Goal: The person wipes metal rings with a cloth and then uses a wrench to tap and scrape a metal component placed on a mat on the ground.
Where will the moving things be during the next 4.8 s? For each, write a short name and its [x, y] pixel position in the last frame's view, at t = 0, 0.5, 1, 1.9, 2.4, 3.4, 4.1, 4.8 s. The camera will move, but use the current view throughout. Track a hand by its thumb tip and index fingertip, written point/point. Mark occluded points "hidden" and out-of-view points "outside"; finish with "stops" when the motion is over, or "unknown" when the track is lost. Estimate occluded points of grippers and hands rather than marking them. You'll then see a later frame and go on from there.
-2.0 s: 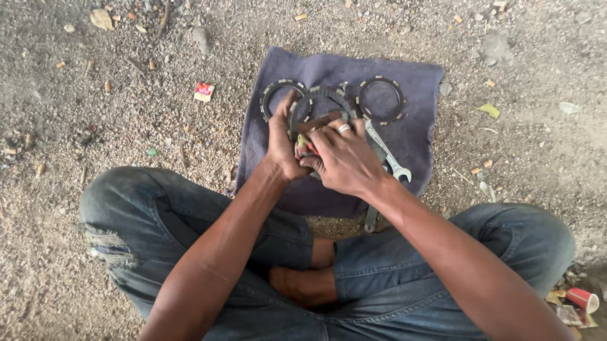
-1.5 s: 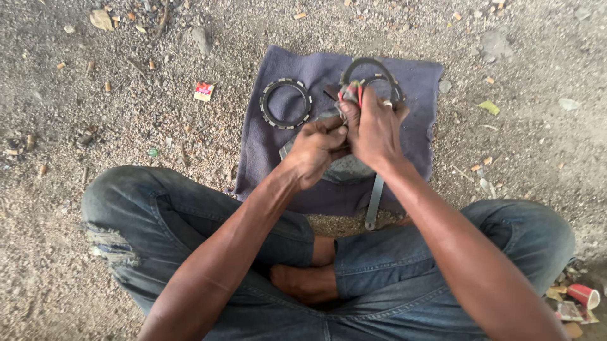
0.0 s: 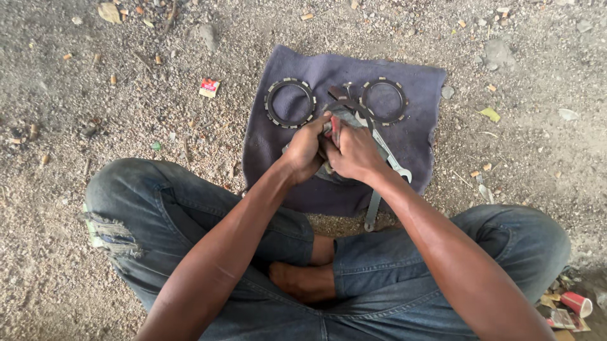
dark metal clutch ring: [330, 133] [340, 114] [335, 114] [361, 111] [360, 113] [325, 125] [333, 127] [322, 133]
red patterned rag: [331, 135] [328, 137] [372, 103] [338, 141] [342, 131] [320, 135] [337, 117] [316, 134]
left hand: [328, 113]/[344, 126] [322, 115]/[339, 120] [317, 112]/[333, 121] [337, 121]/[347, 126] [338, 114]/[347, 122] [311, 112]/[319, 114] [322, 113]/[341, 119] [299, 113]/[311, 116]
right hand: [326, 141]/[334, 132] [339, 149]/[333, 138] [371, 105]/[371, 85] [350, 135]/[347, 130] [352, 122]/[353, 109] [332, 144]/[320, 128] [349, 113]/[352, 109] [314, 147]/[309, 128]

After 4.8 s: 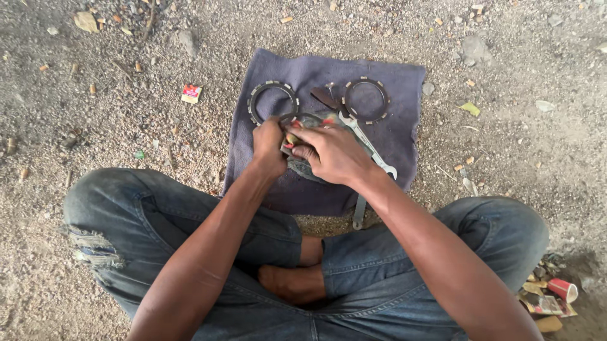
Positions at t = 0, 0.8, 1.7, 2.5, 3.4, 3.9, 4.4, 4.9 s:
dark metal clutch ring: [302, 137] [314, 129] [312, 130] [297, 138] [330, 140] [313, 127] [318, 129] [337, 140]
red patterned rag: [295, 138] [298, 134] [339, 104] [321, 133] [332, 138] [347, 120] [331, 125] [343, 114]
left hand: [279, 118]/[291, 120] [287, 110]/[297, 123] [283, 103]/[296, 123] [271, 113]/[286, 120] [311, 112]/[326, 128] [281, 107]/[293, 124] [284, 103]/[293, 129] [314, 122]/[331, 150]
right hand: [294, 151]/[288, 133] [300, 132]/[300, 128] [355, 87]/[341, 87] [293, 156]/[297, 156] [336, 107]/[328, 115] [362, 96]/[354, 104] [344, 97]/[329, 115] [355, 99]/[344, 112]

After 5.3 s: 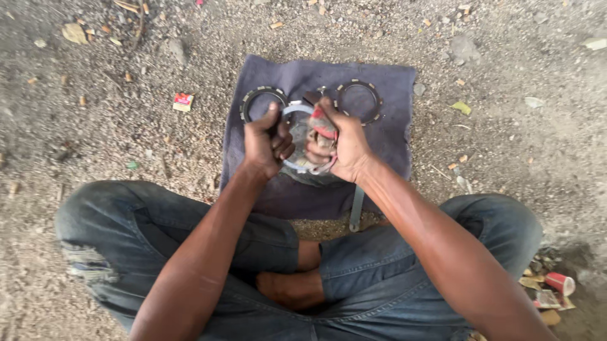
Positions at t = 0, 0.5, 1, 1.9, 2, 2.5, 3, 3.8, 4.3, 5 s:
dark metal clutch ring: [303, 138] [319, 141] [311, 136] [289, 135] [290, 140] [301, 160] [314, 145] [321, 151] [306, 134] [300, 140]
red patterned rag: [322, 133] [320, 116] [317, 129] [303, 141] [308, 147] [300, 155] [314, 127] [348, 131] [386, 120] [408, 189]
silver open-end wrench: [380, 171] [380, 171] [380, 171] [380, 171] [380, 171] [380, 171] [380, 171] [380, 171] [380, 171] [353, 144]
left hand: [273, 98]/[281, 127] [302, 123]/[318, 147] [273, 102]/[285, 133] [267, 99]/[272, 129] [267, 99]/[272, 130] [287, 117]/[288, 141] [299, 119]/[306, 138] [315, 128]/[313, 141] [278, 116]/[288, 130] [299, 142]/[272, 124]
right hand: [332, 98]/[318, 119] [338, 102]/[329, 117] [333, 89]/[336, 127] [305, 116]/[310, 116] [311, 121]/[317, 116] [299, 123]/[295, 133] [319, 101]/[321, 115] [341, 114]/[337, 118] [372, 104]/[377, 104] [374, 159]/[374, 138]

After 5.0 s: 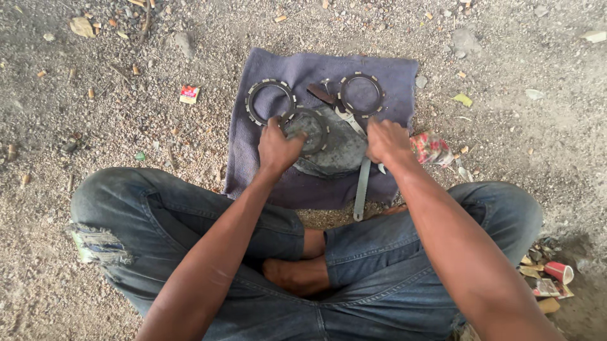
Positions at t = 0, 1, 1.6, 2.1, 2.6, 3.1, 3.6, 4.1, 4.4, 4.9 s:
dark metal clutch ring: [304, 132] [301, 133] [302, 126] [301, 123] stops
silver open-end wrench: [359, 132] [361, 111] [347, 92] [359, 124] [348, 129] [345, 119] [347, 127] [343, 133] [367, 86] [361, 86]
flat grey stone: [327, 144] [327, 144] [314, 125] stops
left hand: [304, 133]/[277, 116] [311, 159]/[273, 113] [312, 151]/[269, 108] [304, 150]/[277, 97] [309, 149]/[280, 98] [314, 144]/[277, 96] stops
right hand: [377, 151]/[377, 131] [356, 137]/[363, 135] [343, 119]/[347, 112] [366, 135]/[378, 132] [359, 140]/[366, 137] [361, 130]/[373, 139] [362, 136]/[374, 145] [354, 143]/[366, 146] [372, 101]/[374, 119] [367, 104]/[372, 119]

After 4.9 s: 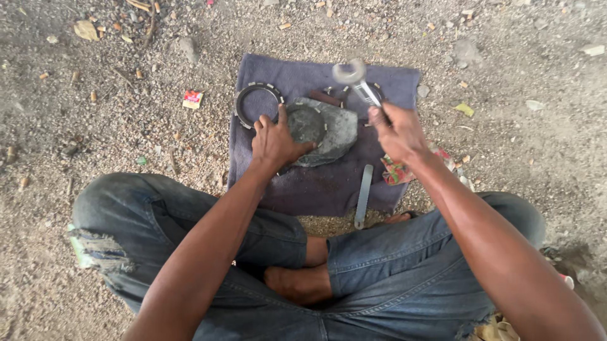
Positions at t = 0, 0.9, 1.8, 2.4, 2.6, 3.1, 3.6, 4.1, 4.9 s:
silver open-end wrench: [366, 94] [345, 121] [345, 139] [359, 99] [343, 131] [342, 148] [348, 120] [362, 100] [362, 101]
right hand: [370, 112]/[374, 127] [359, 135]/[368, 146] [357, 147]/[367, 151] [368, 119]/[369, 135] [351, 141]/[357, 148] [356, 155]/[362, 156] [358, 135]/[368, 139] [364, 124]/[372, 130] [366, 121]/[369, 126]

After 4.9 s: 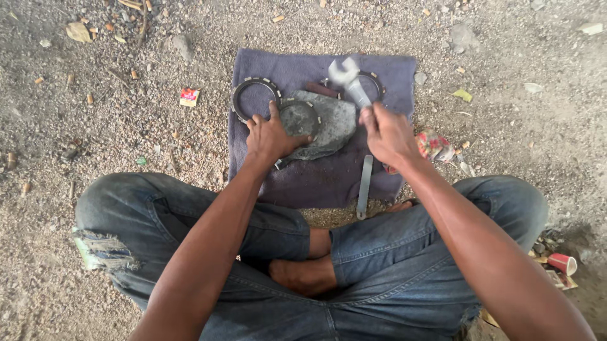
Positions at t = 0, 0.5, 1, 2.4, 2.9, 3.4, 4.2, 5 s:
silver open-end wrench: [357, 93] [362, 97] [339, 132] [353, 97] [342, 111] [336, 132] [338, 129] [344, 113]
right hand: [361, 113]/[365, 118] [358, 121]/[365, 124] [345, 137]/[353, 141] [355, 118]/[362, 124] [349, 128]/[357, 132] [347, 140]/[354, 143] [348, 138]/[355, 139] [353, 126]/[362, 133]

